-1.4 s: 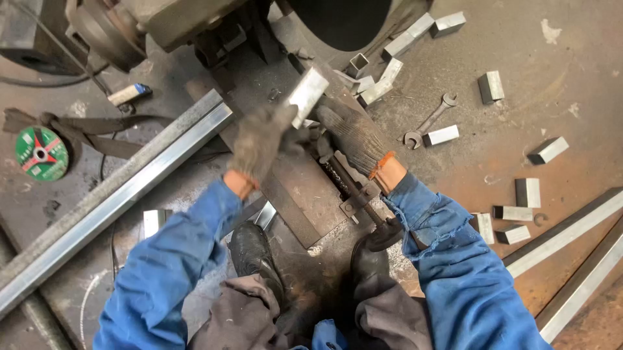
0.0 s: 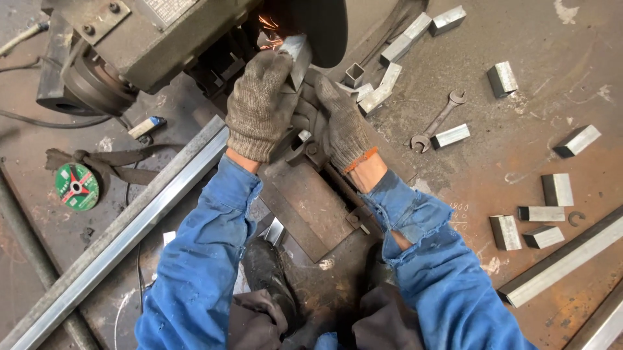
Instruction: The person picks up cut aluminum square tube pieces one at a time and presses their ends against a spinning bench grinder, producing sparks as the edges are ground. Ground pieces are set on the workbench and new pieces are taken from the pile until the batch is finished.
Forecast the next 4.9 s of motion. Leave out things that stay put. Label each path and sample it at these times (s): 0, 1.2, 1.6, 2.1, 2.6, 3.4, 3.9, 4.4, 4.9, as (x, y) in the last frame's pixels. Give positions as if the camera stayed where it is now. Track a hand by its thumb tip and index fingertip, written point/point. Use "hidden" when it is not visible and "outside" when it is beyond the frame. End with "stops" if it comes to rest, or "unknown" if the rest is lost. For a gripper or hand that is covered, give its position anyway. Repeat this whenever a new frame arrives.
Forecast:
short aluminum square tube piece: (295, 60) (291, 86) (297, 84) (307, 72) (306, 62) (311, 48) (329, 63) (339, 77) (526, 162)
left hand: (293, 94)/(289, 56) (298, 99)/(272, 66) (302, 99)/(282, 79) (306, 68)/(302, 90) (323, 76)/(288, 59) (308, 63)/(302, 48) (316, 84)/(321, 75) (320, 113)/(328, 87) (294, 142)/(283, 135)
right hand: (321, 80)/(299, 72) (317, 114)/(326, 95) (299, 110)/(306, 97) (311, 110)/(306, 95) (318, 114)/(309, 94) (326, 102)/(305, 79) (332, 79)/(316, 72) (341, 101)/(315, 101) (517, 187)/(515, 174)

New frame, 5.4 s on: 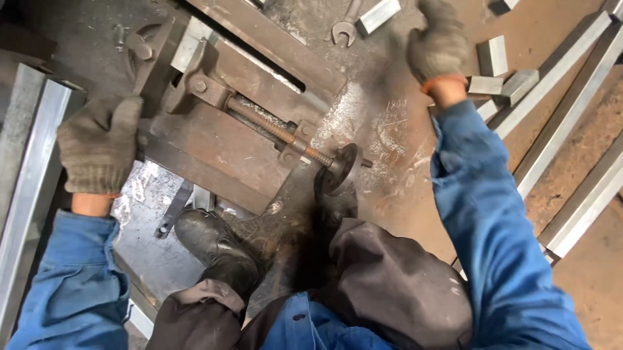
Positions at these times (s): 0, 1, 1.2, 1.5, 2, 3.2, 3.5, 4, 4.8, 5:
short aluminum square tube piece: (379, 16) (346, 55) (343, 36) (197, 84) outside (76, 77) (129, 114) outside (9, 19) (184, 79)
left hand: (137, 104)/(128, 116) (202, 118)/(207, 117) (204, 128)/(207, 124) (249, 114)/(208, 66) outside/(66, 4) (158, 96)/(64, 37) (153, 126)/(67, 39) outside/(65, 32) (88, 11)/(42, 4) (208, 94)/(175, 62)
right hand: (415, 29)/(424, 2) (345, 75)/(361, 51) (338, 55)/(348, 39) (218, 107)/(210, 72) (217, 119)/(213, 81) (215, 114)/(209, 57) (200, 119)/(184, 84) (203, 116)/(194, 90) (213, 122)/(205, 101) (226, 94)/(202, 82)

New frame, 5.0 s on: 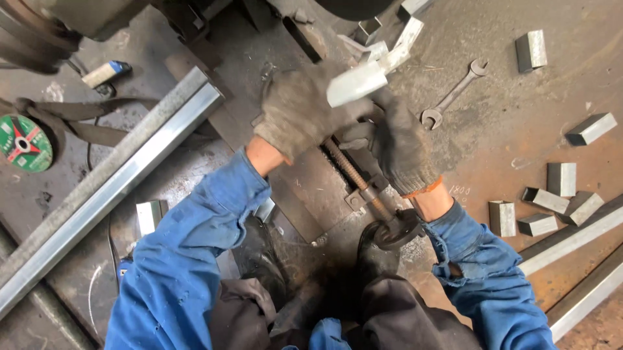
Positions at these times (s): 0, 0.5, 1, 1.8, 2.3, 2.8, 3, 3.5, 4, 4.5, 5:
short aluminum square tube piece: (356, 84) (541, 192) stops
short aluminum square tube piece: (325, 83) (325, 83) (325, 83) (310, 80) (290, 0) (284, 2) (288, 2) (296, 10) (302, 8) (302, 37) (339, 44)
left hand: (368, 101)/(347, 71) (257, 77)/(262, 84) (281, 105)/(278, 106) (317, 96)/(298, 60) outside outside/(274, 10) outside/(271, 6) (303, 16)/(306, 27) (306, 19)/(287, 13) (316, 55)/outside (353, 79)/(337, 13)
right hand: (390, 105)/(358, 92) (462, 145)/(484, 129) (334, 84)/(321, 59) (365, 87)/(364, 50) (358, 112)/(357, 98) (345, 117)/(342, 103) (343, 118)/(339, 104) (335, 123)/(332, 111) (339, 124)/(336, 112) (340, 125)/(335, 111) (353, 129)/(343, 107)

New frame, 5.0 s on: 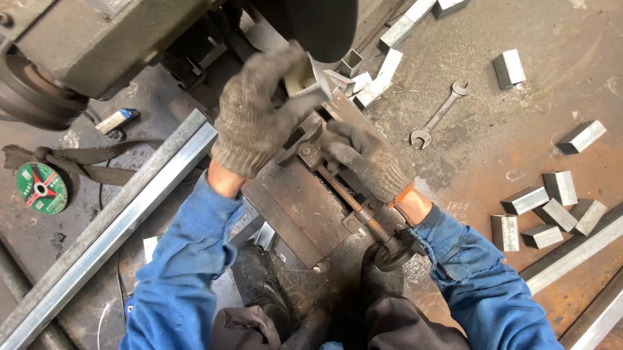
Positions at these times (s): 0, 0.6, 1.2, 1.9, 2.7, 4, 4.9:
short aluminum square tube piece: (306, 78) (327, 145) (282, 53) (273, 38) (399, 155) (488, 187) (488, 187)
short aluminum square tube piece: (372, 91) (372, 91) (372, 91) (372, 91) (372, 91) (306, 112) (291, 74)
left hand: (324, 105)/(300, 51) (327, 154)/(313, 125) (300, 57)/(267, 40) (283, 44)/(254, 32) (375, 162)/(370, 144) (311, 138)/(302, 117) (295, 88)/(270, 69)
right hand: (335, 150)/(327, 129) (347, 151)/(321, 135) (323, 147)/(329, 109) (327, 150)/(330, 130) (348, 159)/(354, 151) (315, 142)/(308, 108) (310, 156)/(302, 145)

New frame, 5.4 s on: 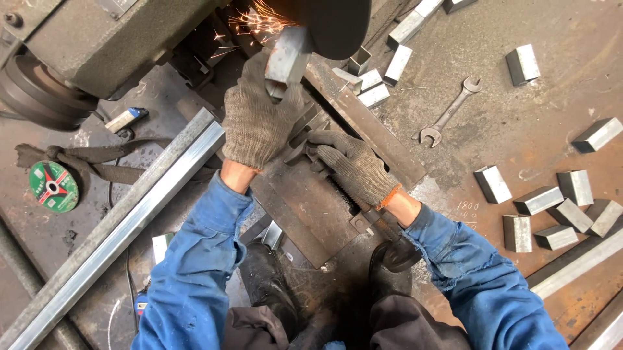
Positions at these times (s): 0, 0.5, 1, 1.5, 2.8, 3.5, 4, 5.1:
short aluminum square tube piece: (287, 60) (302, 63) (315, 124) (300, 77) (311, 65) (299, 81) (305, 35) (524, 157)
left hand: (299, 80)/(266, 50) (288, 104)/(289, 45) (305, 141)/(309, 86) (309, 96)/(289, 75) (314, 98)/(287, 59) (306, 127)/(271, 71) (292, 89)/(294, 33) (244, 129)/(250, 126)
right hand: (320, 151)/(309, 139) (320, 147)/(310, 138) (316, 146)/(337, 91) (312, 142)/(302, 115) (314, 148)/(306, 135) (322, 78)/(306, 77) (323, 50)/(304, 53) (404, 72)/(417, 58)

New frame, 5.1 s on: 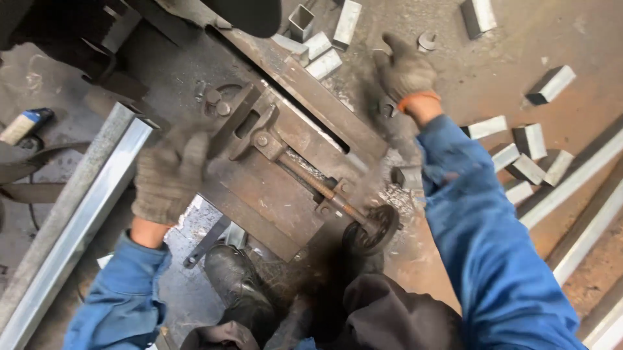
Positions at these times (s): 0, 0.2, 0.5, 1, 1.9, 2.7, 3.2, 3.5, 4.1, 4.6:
short aluminum square tube piece: (347, 24) (360, 24) (420, 29) (304, 107) (190, 79) (178, 80) (185, 95) (185, 164) (211, 183) (148, 53)
left hand: (205, 135)/(212, 129) (236, 172)/(237, 157) (234, 158)/(240, 152) (295, 124)/(295, 116) (254, 87)/(218, 61) (247, 97)/(191, 49) (236, 111)/(233, 66) (260, 196)/(240, 111) (232, 143)/(231, 108) (188, 40)/(182, 29)
right hand: (377, 51)/(389, 33) (348, 55)/(354, 37) (368, 59)/(375, 51) (303, 113)/(296, 89) (280, 82)/(265, 80) (276, 78)/(258, 69) (258, 68)/(227, 75) (284, 97)/(258, 85) (268, 120)/(258, 135) (307, 133)/(294, 131)

